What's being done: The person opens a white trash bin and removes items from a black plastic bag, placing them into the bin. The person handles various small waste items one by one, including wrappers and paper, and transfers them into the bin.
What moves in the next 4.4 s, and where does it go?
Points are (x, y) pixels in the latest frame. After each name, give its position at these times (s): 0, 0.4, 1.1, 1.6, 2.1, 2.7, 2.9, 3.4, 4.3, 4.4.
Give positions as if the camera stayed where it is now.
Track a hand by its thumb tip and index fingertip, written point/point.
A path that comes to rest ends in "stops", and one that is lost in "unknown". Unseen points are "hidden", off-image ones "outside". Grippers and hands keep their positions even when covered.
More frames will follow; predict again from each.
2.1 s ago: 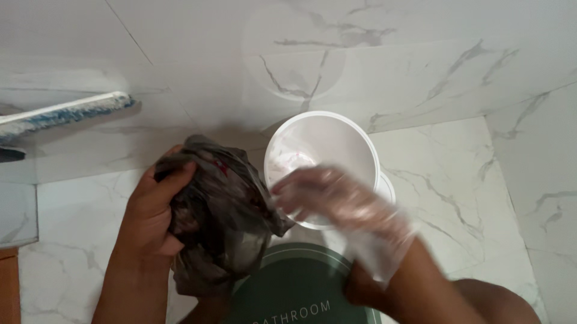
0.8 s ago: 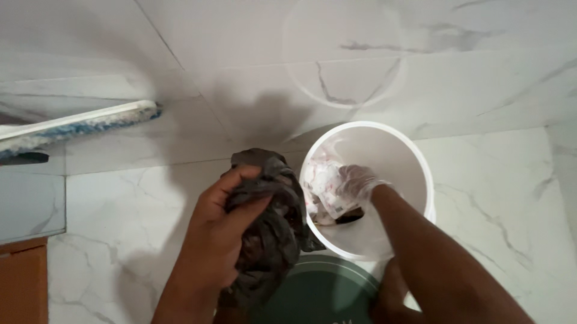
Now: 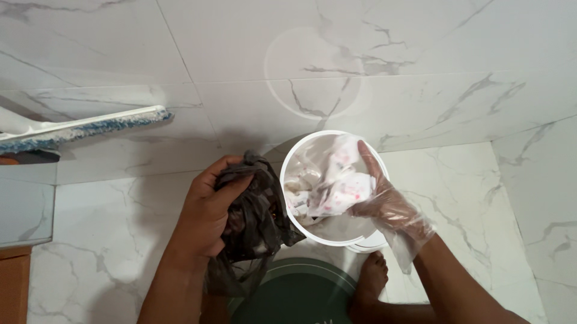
black plastic bag: (252, 216) (252, 218) (236, 221) (238, 229) (233, 230) (225, 222) (217, 223) (223, 213) (253, 221) (249, 224)
white wrapper with pink dots: (341, 184) (333, 196) (286, 231) hidden hidden hidden hidden hidden hidden hidden
small dark packet: (322, 207) (322, 207) (322, 207) (322, 207) (322, 207) (322, 207) (322, 207) (318, 208) (310, 211) (278, 210)
left hand: (247, 178)/(252, 164) (247, 179)/(252, 166) (238, 187)/(245, 172) (238, 207)/(249, 184) (215, 196)/(221, 169) (191, 180)/(196, 162) (171, 188)/(178, 173) (197, 182)/(202, 167) (238, 181)/(242, 166) (242, 185)/(247, 166)
right hand: (351, 215)/(356, 143) (344, 221)/(342, 182) (311, 238)/(290, 199) (252, 196)/(255, 177) (220, 191)/(218, 174) (352, 207)/(317, 194) (328, 202)/(326, 198) (314, 215)/(312, 212) (319, 214)/(320, 211) (293, 217)/(284, 213)

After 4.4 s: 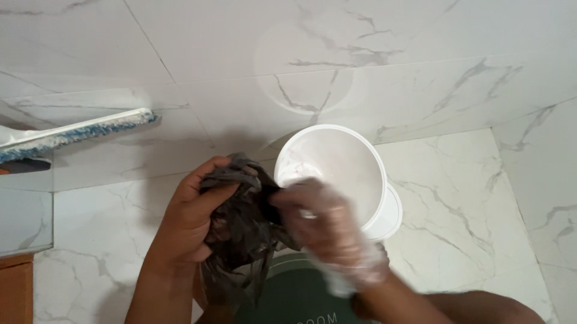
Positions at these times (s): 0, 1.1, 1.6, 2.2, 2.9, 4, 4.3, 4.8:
black plastic bag: (242, 221) (229, 223) (230, 223) (222, 223) (225, 223) (224, 205) (229, 219) (226, 196)
bunch of crumpled white paper waste: (298, 171) (298, 171) (298, 171) (298, 171) (298, 171) (307, 185) (307, 191) (310, 203)
left hand: (232, 182)/(237, 162) (215, 183)/(218, 160) (209, 184)/(214, 162) (201, 186)/(208, 166) (189, 186)/(197, 170) (199, 201)/(200, 181) (198, 211)/(199, 187) (216, 192)/(216, 170)
right hand: (289, 212)/(279, 208) (248, 195)/(239, 183) (260, 199)/(257, 193) (243, 207)/(233, 200) (325, 179)/(323, 175) (320, 210)/(318, 203) (313, 221)/(311, 212) (321, 220)/(319, 210)

